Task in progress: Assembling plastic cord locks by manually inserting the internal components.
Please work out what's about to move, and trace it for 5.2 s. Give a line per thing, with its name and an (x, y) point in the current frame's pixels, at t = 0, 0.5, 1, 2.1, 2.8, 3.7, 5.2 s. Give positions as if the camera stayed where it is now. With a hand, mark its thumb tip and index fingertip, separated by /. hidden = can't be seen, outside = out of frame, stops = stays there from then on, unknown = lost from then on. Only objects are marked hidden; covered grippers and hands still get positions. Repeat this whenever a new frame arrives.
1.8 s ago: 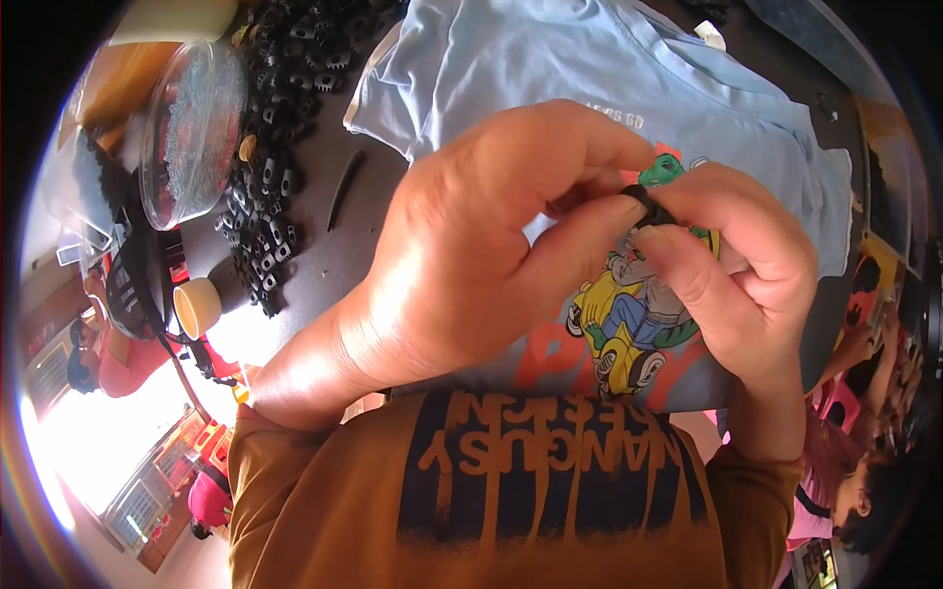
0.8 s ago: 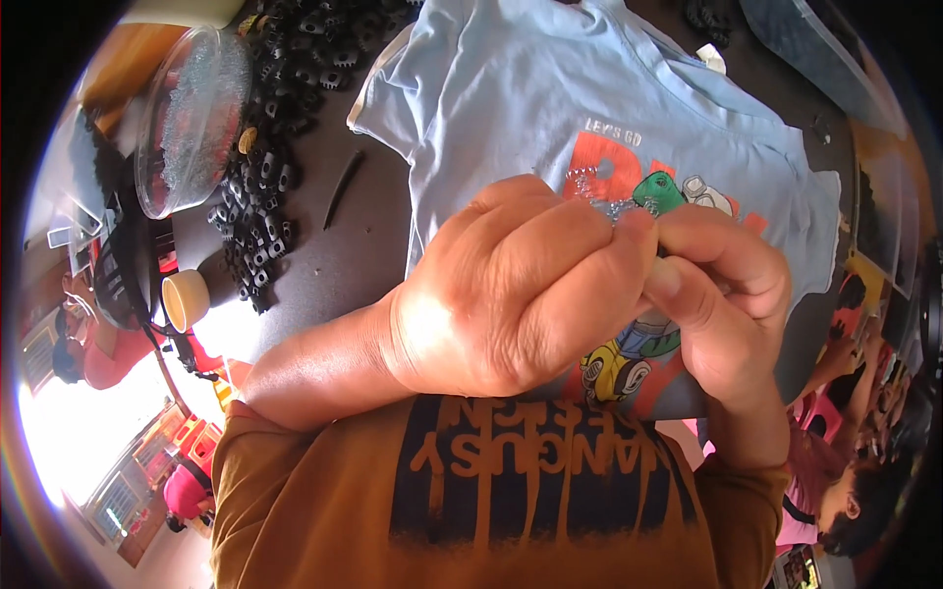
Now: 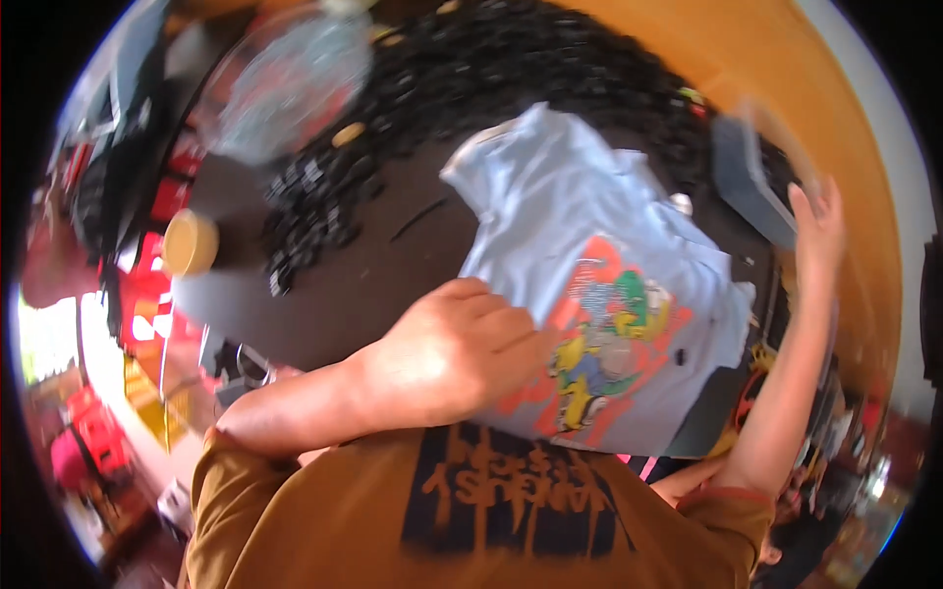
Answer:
black cord lock housing: hidden hidden (427, 200) (670, 254) (641, 291) (658, 308) (635, 314)
small metal spring: hidden hidden hidden hidden hidden (658, 307) (633, 313)
left hand: (511, 359)/(545, 333) (445, 346)/(457, 325) (442, 353)/(453, 331) (554, 263)/(564, 255) (593, 284)/(612, 268) (574, 356)/(605, 306) (565, 276)/(609, 248)
right hand: (792, 188)/(818, 179) (403, 213)/(397, 191) (401, 197)/(397, 184) (676, 262)/(665, 245) (650, 309)/(642, 280) (650, 321)/(647, 295) (635, 330)/(630, 299)

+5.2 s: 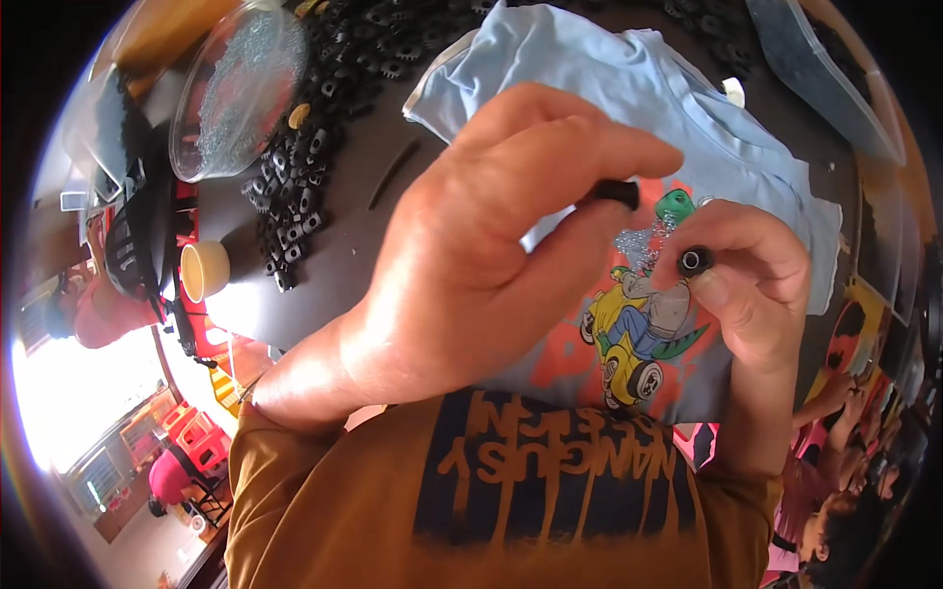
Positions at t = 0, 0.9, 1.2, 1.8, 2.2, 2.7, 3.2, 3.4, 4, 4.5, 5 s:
black cord lock housing: (694, 261) (709, 236) (706, 234) (697, 235) (691, 233) (691, 234) (709, 233) (708, 228) (697, 213) hidden hidden
black cord lock plunger: (616, 193) (678, 194) (665, 209) (680, 211) (680, 230) hidden hidden hidden hidden hidden hidden
small metal spring: (691, 259) (712, 230) (706, 228) (693, 233) hidden hidden hidden hidden hidden hidden hidden
left hand: (578, 216)/(637, 166) (647, 209)/(699, 175) (644, 230)/(669, 190) (670, 222)/(685, 197) (640, 225)/(674, 211) (636, 224)/(674, 214) (663, 255)/(726, 179) (662, 239)/(721, 164) (654, 262)/(697, 173) (533, 313)/(550, 282) (490, 310)/(502, 274)
right hand: (695, 286)/(686, 238) (726, 259)/(697, 229) (725, 258)/(700, 220) (707, 267)/(692, 225) (678, 267)/(687, 227) (680, 267)/(688, 231) (724, 256)/(710, 214) (723, 253)/(711, 218) (716, 234)/(707, 204) unknown

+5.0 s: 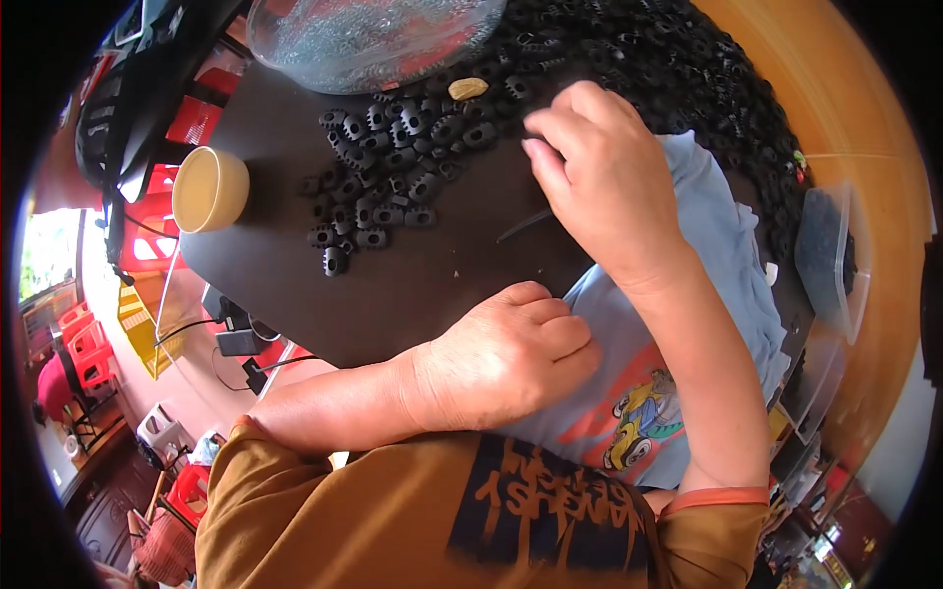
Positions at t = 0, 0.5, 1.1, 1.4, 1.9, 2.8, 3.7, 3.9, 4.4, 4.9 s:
black cord lock housing: hidden hidden (683, 329) (751, 361) (745, 347) (725, 362) hidden hidden hidden hidden
left hand: (554, 374)/(586, 350) (548, 393)/(580, 363) (517, 257)/(550, 227) (513, 191)/(530, 170) (654, 313)/(683, 313) (697, 360)/(698, 350) (698, 359)/(698, 348) (682, 358)/(689, 342) (692, 362)/(698, 347) (710, 352)/(697, 348)
right hand: (542, 147)/(555, 148) (538, 100)/(533, 87) (699, 333)/(674, 320) (770, 371)/(741, 349) (758, 361)/(742, 335) (728, 377)/(725, 358) (735, 375)/(724, 339) (726, 372)/(722, 353) (738, 372)/(728, 358) (727, 374)/(722, 352)

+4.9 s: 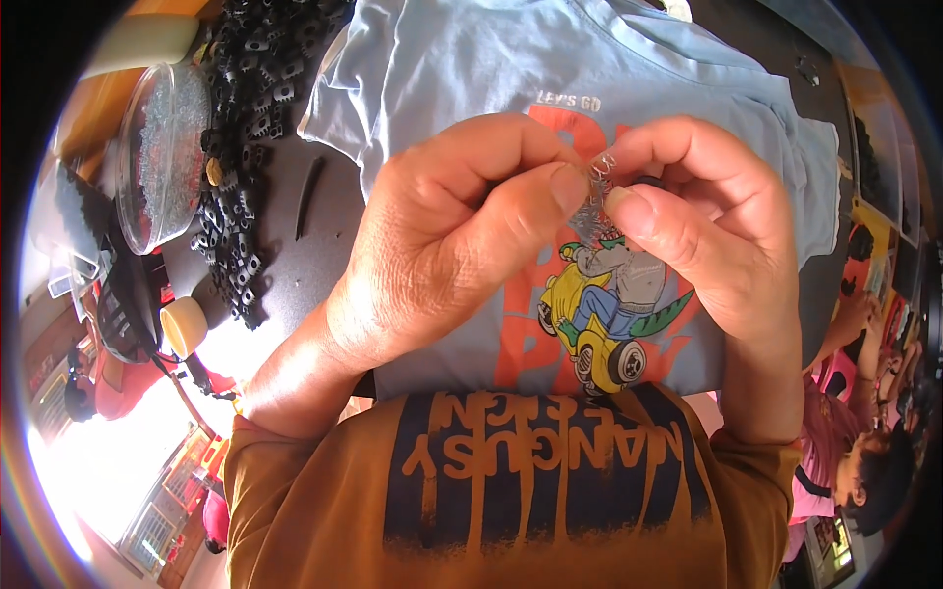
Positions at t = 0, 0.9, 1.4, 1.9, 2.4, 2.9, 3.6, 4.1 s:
black cord lock housing: hidden (626, 233) (619, 248) (676, 269) (621, 198) (623, 209) (633, 222) (620, 228)
small metal spring: (598, 171) hidden hidden (673, 268) (619, 198) (618, 209) (625, 226) hidden
black cord lock plunger: hidden hidden hidden (472, 166) (570, 178) (593, 187) (599, 227) (586, 219)
left hand: (573, 182)/(578, 184) (534, 211)/(549, 198) (534, 229)/(578, 231) (498, 207)/(553, 154) (553, 207)/(612, 137) (559, 191)/(606, 145) (550, 244)/(587, 209) (559, 245)/(581, 197)
right hand: (634, 202)/(612, 166) (592, 280)/(629, 227) (590, 286)/(616, 233) (624, 305)/(645, 221) (609, 228)/(590, 166) (600, 265)/(595, 195) (604, 283)/(620, 209) (605, 281)/(611, 219)

